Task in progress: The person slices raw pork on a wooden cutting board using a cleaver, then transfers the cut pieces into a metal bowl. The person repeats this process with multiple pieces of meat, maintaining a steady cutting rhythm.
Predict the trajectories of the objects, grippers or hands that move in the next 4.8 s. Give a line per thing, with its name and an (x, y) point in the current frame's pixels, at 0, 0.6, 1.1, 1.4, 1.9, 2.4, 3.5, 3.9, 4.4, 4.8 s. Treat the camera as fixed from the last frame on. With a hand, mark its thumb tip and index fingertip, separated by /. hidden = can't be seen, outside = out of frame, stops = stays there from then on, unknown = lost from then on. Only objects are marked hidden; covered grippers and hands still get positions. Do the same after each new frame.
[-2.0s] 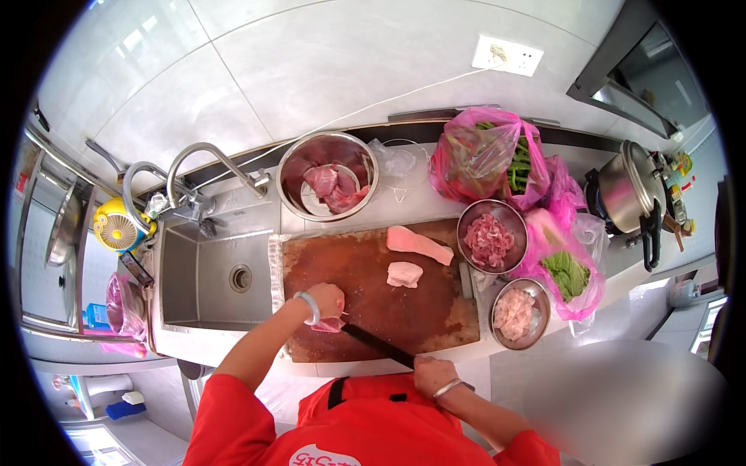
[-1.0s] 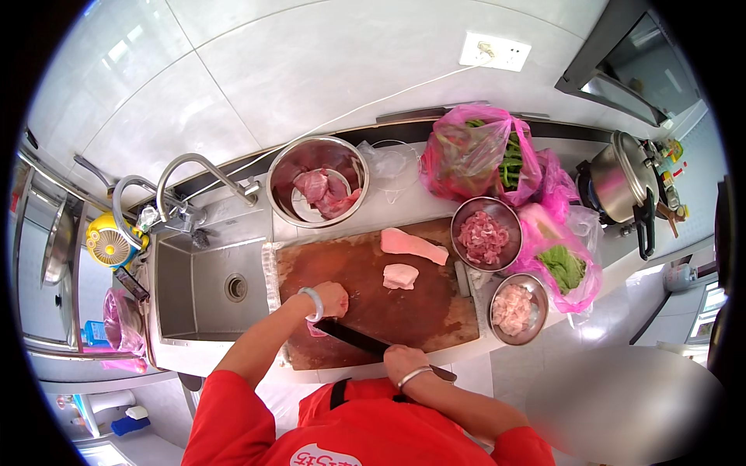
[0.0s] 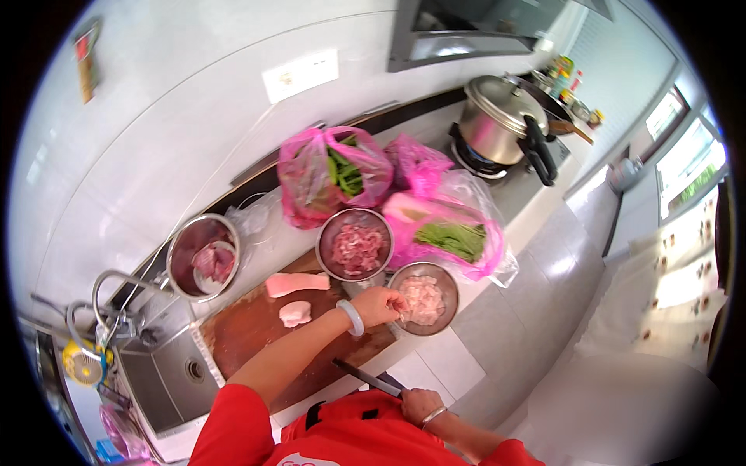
black cleaver: (371, 380) (385, 373) (386, 370) (380, 366) (336, 357) (347, 359) (334, 362) (306, 365) (295, 357) (286, 351)
lean pork piece: (258, 380) (258, 380) (258, 380) (258, 380) (258, 380) (258, 380) (258, 380) (266, 376) (274, 374) (259, 373)
left hand: (395, 315)/(400, 309) (412, 290)/(427, 281) (406, 295)/(407, 285) (343, 300)/(346, 297) (253, 347)/(257, 338) (325, 299)/(321, 273) (256, 362)/(251, 351) (270, 384)/(254, 369) (282, 375)/(272, 373) (269, 375)/(264, 375)
right hand: (405, 399)/(408, 400) (414, 398)/(414, 400) (414, 396)/(416, 397) (407, 393)/(409, 391) (372, 378)/(376, 376) (379, 381)/(384, 379) (370, 381)/(376, 379) (344, 380)/(349, 376) (326, 374)/(336, 370) (320, 370)/(330, 366)

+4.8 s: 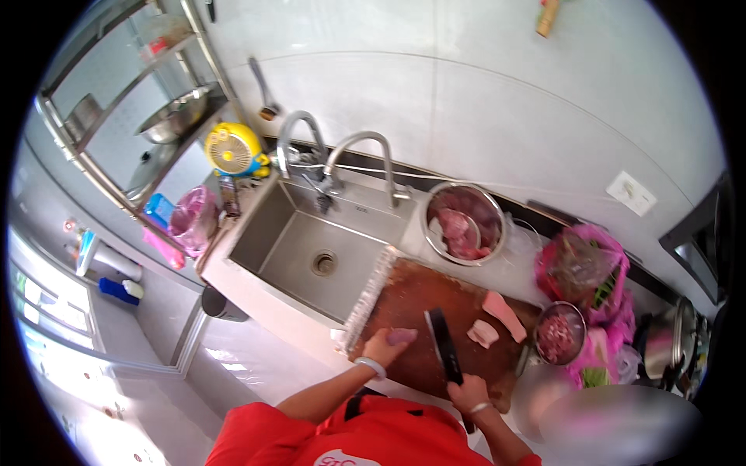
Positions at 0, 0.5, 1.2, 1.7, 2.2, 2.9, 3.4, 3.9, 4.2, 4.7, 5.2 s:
black cleaver: (444, 347) (418, 358) (417, 346) (401, 367) (399, 366) (401, 369) (402, 366) (399, 365) (388, 357) (422, 347) (412, 368)
lean pork piece: (401, 336) (397, 340) (400, 345) (394, 347) (393, 348) (393, 349) (392, 347) (392, 347) (392, 347) (389, 357) (396, 348)
left hand: (406, 344)/(395, 337) (396, 353)/(401, 343) (397, 359)/(391, 341) (386, 361)/(383, 353) (384, 360)/(385, 353) (382, 361)/(382, 355) (384, 359)/(386, 354) (386, 359)/(387, 354) (387, 359)/(386, 353) (387, 359)/(388, 354) (395, 358)/(398, 349)
right hand: (452, 384)/(456, 387) (429, 384)/(430, 378) (430, 382)/(432, 375) (425, 392)/(428, 388) (427, 391)/(429, 388) (434, 386)/(436, 383) (434, 380)/(437, 376) (432, 378)/(433, 377) (423, 373)/(424, 375) (445, 377)/(448, 378) (433, 391)/(434, 391)

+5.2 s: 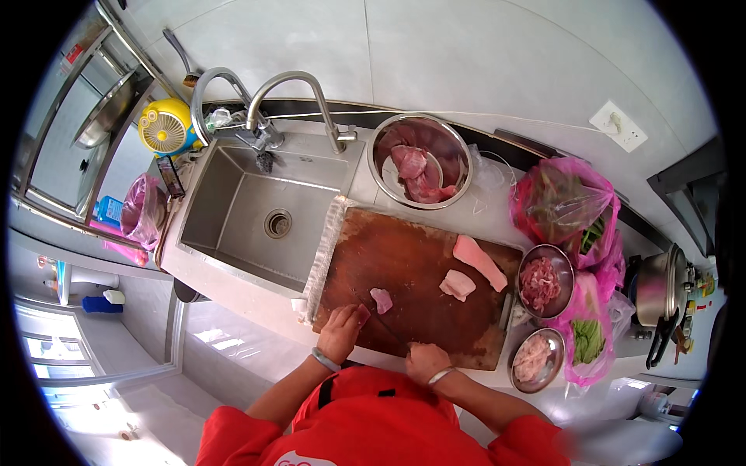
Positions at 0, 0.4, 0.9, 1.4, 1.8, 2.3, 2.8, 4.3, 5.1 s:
black cleaver: (384, 331) (374, 330) (366, 325) (361, 315) (372, 329) (382, 330) (392, 333) (383, 333) (392, 329)
right hand: (411, 356)/(412, 354) (406, 363)/(408, 359) (402, 358)/(402, 356) (396, 347)/(396, 346) (409, 362)/(409, 361) (407, 355)/(407, 355) (418, 354)/(420, 353) (428, 350)/(429, 345) (432, 352)/(434, 348)

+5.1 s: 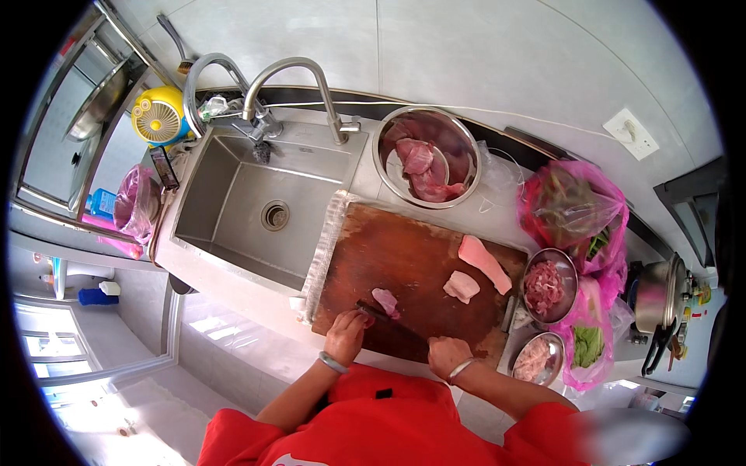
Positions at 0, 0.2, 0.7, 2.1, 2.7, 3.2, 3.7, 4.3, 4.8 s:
black cleaver: (394, 330) (387, 335) (374, 328) (396, 339) (378, 337) (371, 332) (376, 329) (369, 328) (381, 334)
right hand: (434, 355)/(436, 350) (430, 361)/(431, 355) (416, 351)/(418, 350) (425, 362)/(426, 359) (408, 374)/(411, 370) (403, 369)/(404, 366) (409, 365)/(409, 366) (401, 368)/(400, 368) (408, 375)/(408, 374)

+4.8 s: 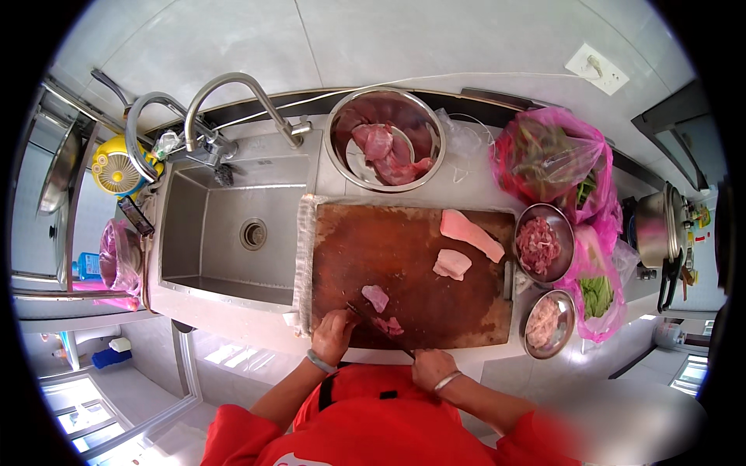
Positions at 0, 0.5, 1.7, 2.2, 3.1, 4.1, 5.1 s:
black cleaver: (381, 331) (374, 335) (385, 335) (383, 339) (371, 343) (352, 324) (376, 342)
right hand: (417, 366)/(418, 365) (412, 368)/(416, 365) (418, 370)/(422, 369) (416, 373)/(419, 371) (403, 379)/(406, 377) (385, 365)/(387, 364) (409, 377)/(411, 377)

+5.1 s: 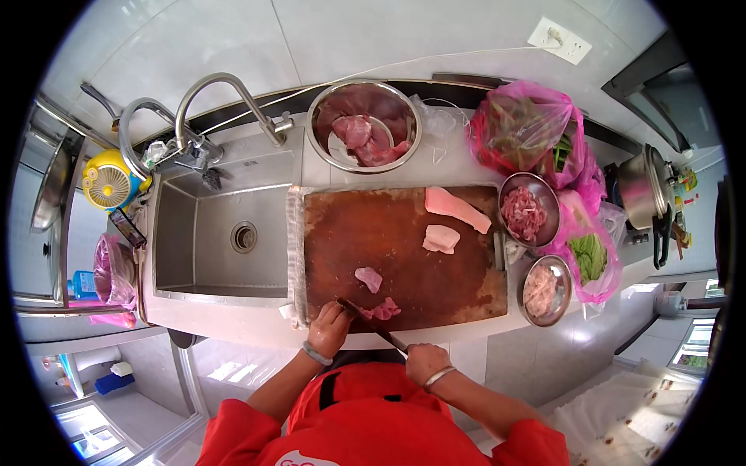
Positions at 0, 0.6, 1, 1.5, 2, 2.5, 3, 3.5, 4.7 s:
black cleaver: (374, 326) (372, 326) (359, 315) (376, 329) (347, 311) (373, 325) (374, 324) (368, 323) (368, 328)
right hand: (412, 358)/(414, 359) (411, 357)/(413, 356) (398, 348)/(400, 349) (414, 361)/(416, 360) (386, 346)/(387, 346) (414, 361)/(414, 361) (414, 359)/(414, 358) (405, 357)/(407, 358) (409, 363)/(410, 364)

